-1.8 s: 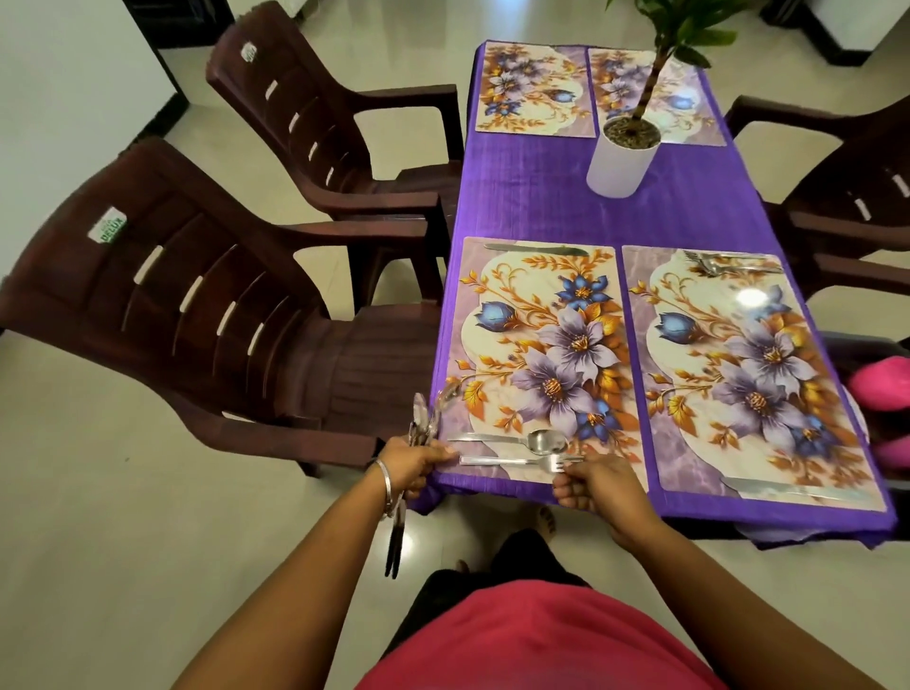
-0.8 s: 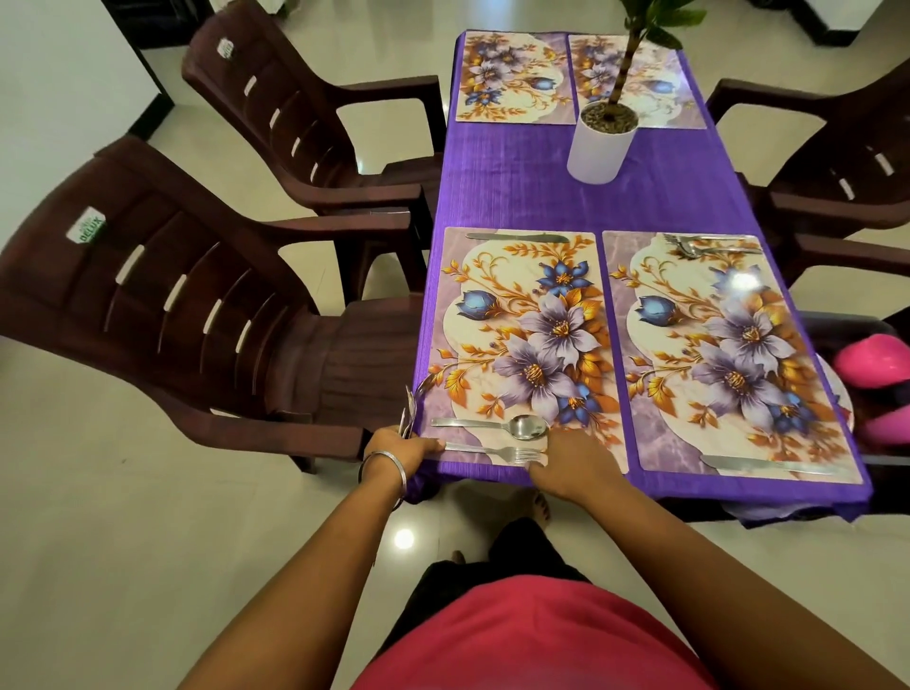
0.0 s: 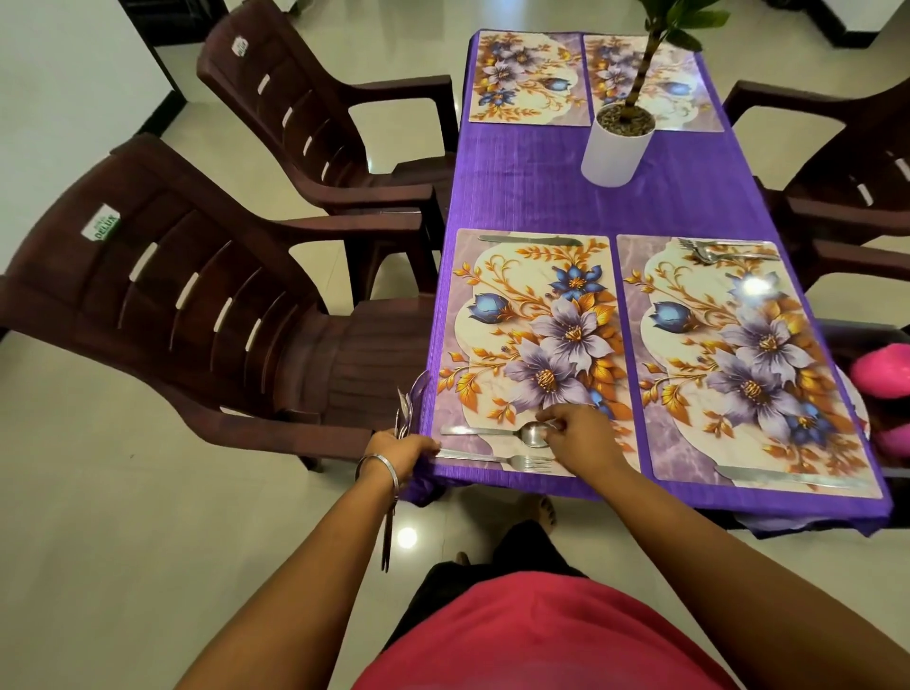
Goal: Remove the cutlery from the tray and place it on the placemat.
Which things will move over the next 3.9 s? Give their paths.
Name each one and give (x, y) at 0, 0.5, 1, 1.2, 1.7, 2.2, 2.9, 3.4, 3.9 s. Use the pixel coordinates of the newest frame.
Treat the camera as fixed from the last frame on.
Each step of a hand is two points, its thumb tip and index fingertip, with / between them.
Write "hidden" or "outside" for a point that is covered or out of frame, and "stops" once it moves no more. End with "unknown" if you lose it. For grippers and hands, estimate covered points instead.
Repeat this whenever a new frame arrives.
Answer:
bundle of steel cutlery: (398, 462) (394, 462) (406, 441) (412, 436) (295, 447) outside outside outside outside
left hand: (438, 445)/(419, 444) (427, 445)/(414, 446) (419, 381)/(426, 424) (427, 375)/(434, 409) (324, 379)/(317, 414) outside outside outside outside
right hand: (551, 429)/(540, 413) (548, 435)/(535, 420) (518, 406)/(526, 386) (491, 381)/(494, 358) (308, 318)/(290, 286) outside outside outside outside

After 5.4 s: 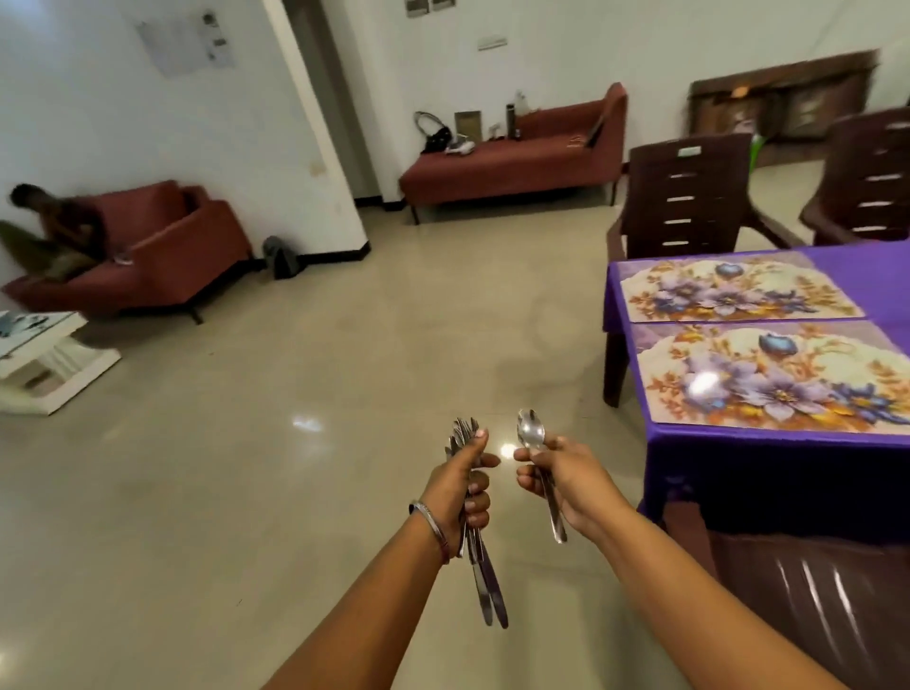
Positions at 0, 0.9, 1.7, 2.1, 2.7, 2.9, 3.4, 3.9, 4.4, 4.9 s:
bundle of steel cutlery: (472, 515) (623, 344) (704, 350) (720, 362) (720, 365) (719, 365) (720, 364) (719, 364) (722, 355) (718, 365)
steel spoon: (543, 477) (704, 354) (799, 386) (867, 400) outside (901, 380) (907, 394) (905, 390) (905, 381) (905, 381)
left hand: (486, 430)/(497, 464) (654, 320)/(652, 319) (738, 335)/(740, 336) (754, 347)/(756, 351) (755, 349)/(758, 354) (755, 348)/(757, 354) (755, 348)/(757, 355) (756, 349)/(756, 355) (735, 304)/(764, 349) (772, 323)/(746, 367)
right hand: (532, 457)/(524, 445) (698, 356)/(688, 347) (792, 386)/(790, 380) (861, 402)/(865, 392) outside outside outside outside (755, 322)/(756, 335) (763, 338)/(760, 345)

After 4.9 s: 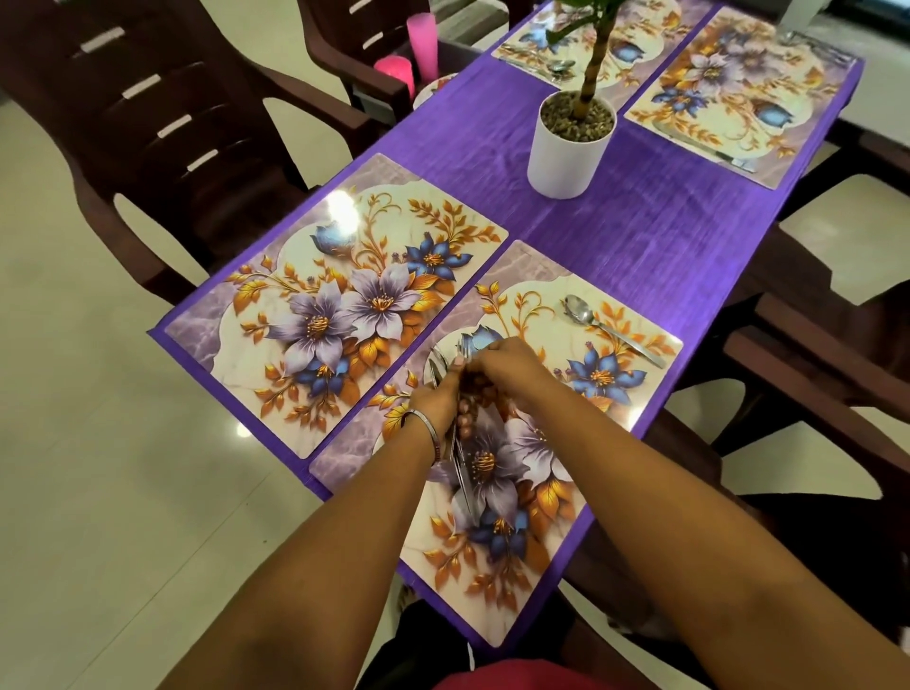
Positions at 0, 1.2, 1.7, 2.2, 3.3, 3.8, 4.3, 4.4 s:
bundle of steel cutlery: (454, 438) (457, 431) (457, 431) (458, 431) (456, 439) (433, 489) (333, 463) (333, 469)
steel fork: hidden (534, 336) (613, 303) (605, 306) (627, 322) stops
left hand: (467, 347)/(467, 394) (485, 383)/(484, 397) (487, 382)/(487, 392) (490, 381)/(488, 394) (456, 385)/(480, 396) (424, 430)/(447, 434) (324, 420)/(337, 424) (320, 425)/(333, 430)
right hand: (469, 369)/(471, 376) (523, 341)/(511, 338) (625, 312)/(618, 306) (619, 313)/(612, 303) (565, 356)/(564, 343) (417, 488)/(437, 473) (389, 550)/(390, 552) (391, 558)/(389, 561)

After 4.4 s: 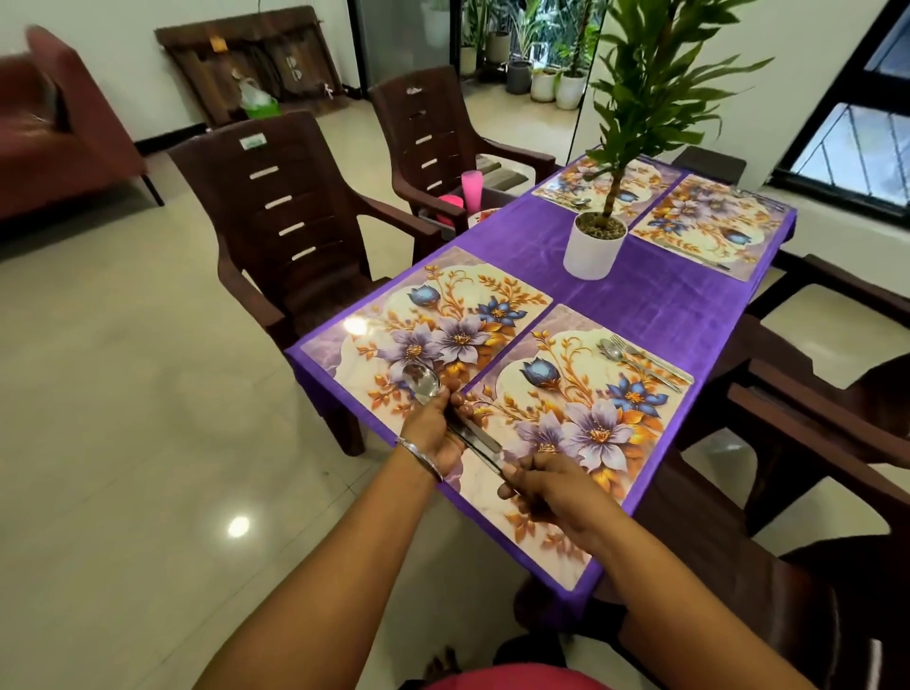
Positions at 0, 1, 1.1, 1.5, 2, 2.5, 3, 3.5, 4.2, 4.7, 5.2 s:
bundle of steel cutlery: (455, 418) (418, 497) (418, 496) (422, 504) (423, 480) (435, 387) (382, 317) (400, 292) (418, 277) stops
steel table knife: hidden (513, 505) (510, 508) (509, 520) (514, 528) (514, 528) (514, 528) hidden hidden hidden hidden
steel table knife: hidden hidden hidden hidden hidden hidden (441, 362) (455, 290) (490, 255) (489, 262) (483, 276)
left hand: (445, 389)/(461, 385) (406, 464)/(414, 462) (407, 462)/(417, 462) (411, 468)/(424, 467) (417, 448)/(430, 449) (433, 368)/(453, 361) (389, 311)/(394, 306) (418, 298)/(421, 301) (435, 281)/(432, 281) (433, 286)/(433, 286) (432, 287)/(434, 288)
right hand: (503, 472)/(500, 476) (532, 525)/(526, 517) (528, 527)/(523, 522) (522, 537)/(522, 537) (513, 495)/(513, 489) (453, 430)/(460, 413) (474, 392)/(468, 400) (439, 299)/(442, 291) (493, 266)/(496, 263) (489, 266)/(492, 262) (491, 279)/(494, 273)

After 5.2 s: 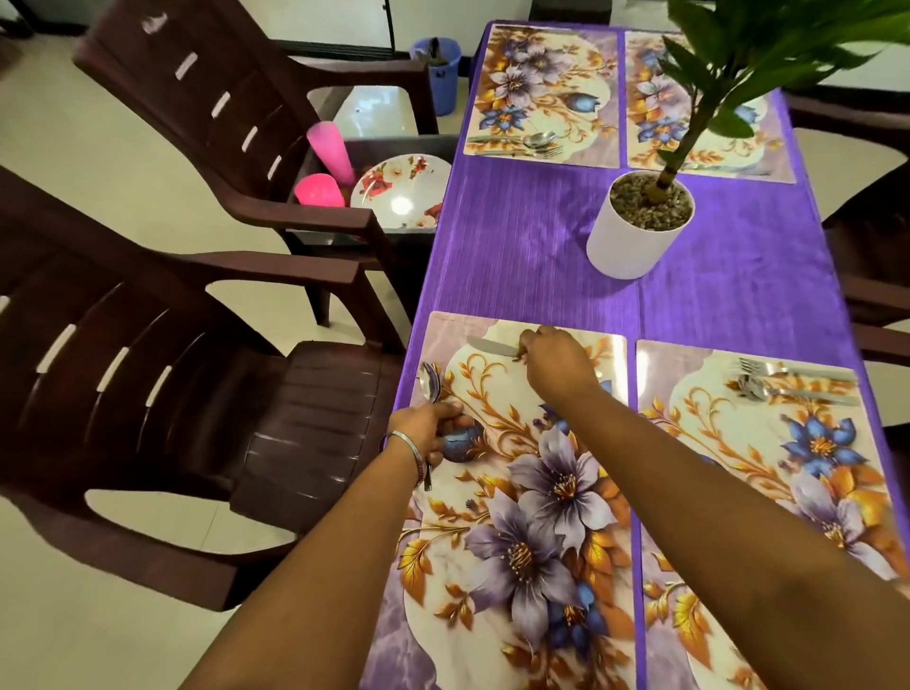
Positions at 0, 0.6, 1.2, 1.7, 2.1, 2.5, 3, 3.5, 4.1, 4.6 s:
bundle of steel cutlery: (428, 418) (431, 418) (430, 419) (430, 419) (429, 418) (429, 419) (430, 418) (429, 420) (474, 474) (468, 619)
steel table knife: (515, 351) (518, 379) (526, 380) (510, 380) (520, 341) (522, 335) (521, 336) (525, 333) (531, 338) (531, 338)
left hand: (454, 410)/(461, 414) (459, 410)/(462, 414) (457, 411)/(460, 415) (458, 411)/(461, 415) (457, 411)/(460, 415) (457, 410)/(460, 413) (457, 410)/(461, 413) (456, 411)/(460, 415) (485, 485)/(499, 487) (414, 615)/(416, 631)
right hand: (534, 355)/(526, 338) (519, 399)/(533, 371) (540, 387)/(523, 368) (526, 360)/(520, 343) (543, 346)/(531, 317) (537, 345)/(535, 313) (541, 345)/(539, 312) (542, 345)/(539, 313) (500, 460)/(512, 428) (549, 630)/(531, 619)

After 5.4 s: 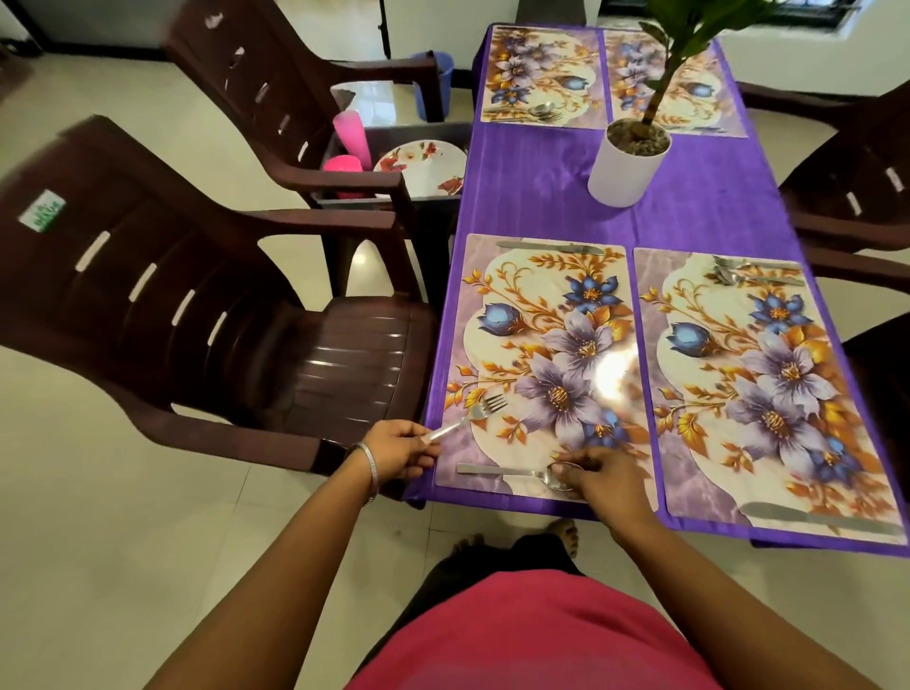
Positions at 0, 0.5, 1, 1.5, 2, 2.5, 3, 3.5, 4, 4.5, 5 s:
steel spoon: (518, 474) (511, 442) (519, 444) (519, 444) (518, 444) (519, 465) (518, 463) (517, 464) (529, 465) stops
steel fork: (464, 420) (473, 416) (511, 470) (515, 474) (512, 480) (512, 480) (512, 480) (504, 486) (514, 485) (504, 484) (504, 483)
left hand: (429, 442)/(436, 444) (433, 434)/(440, 437) (469, 475)/(476, 474) (476, 475)/(473, 472) (469, 436)/(472, 421) (495, 462)/(502, 449) (482, 452)/(494, 439) (473, 455)/(484, 444) (500, 463)/(512, 453) (474, 435)/(488, 424) (482, 451)/(495, 445)
right hand: (556, 468)/(556, 462) (549, 434)/(549, 430) (560, 475)/(560, 473) (561, 469)/(572, 479) (560, 469)/(570, 472) (566, 491)/(566, 486) (562, 493)/(580, 485) (556, 496)/(585, 486) (557, 495)/(591, 486) (554, 493)/(585, 485) (554, 493)/(582, 486)

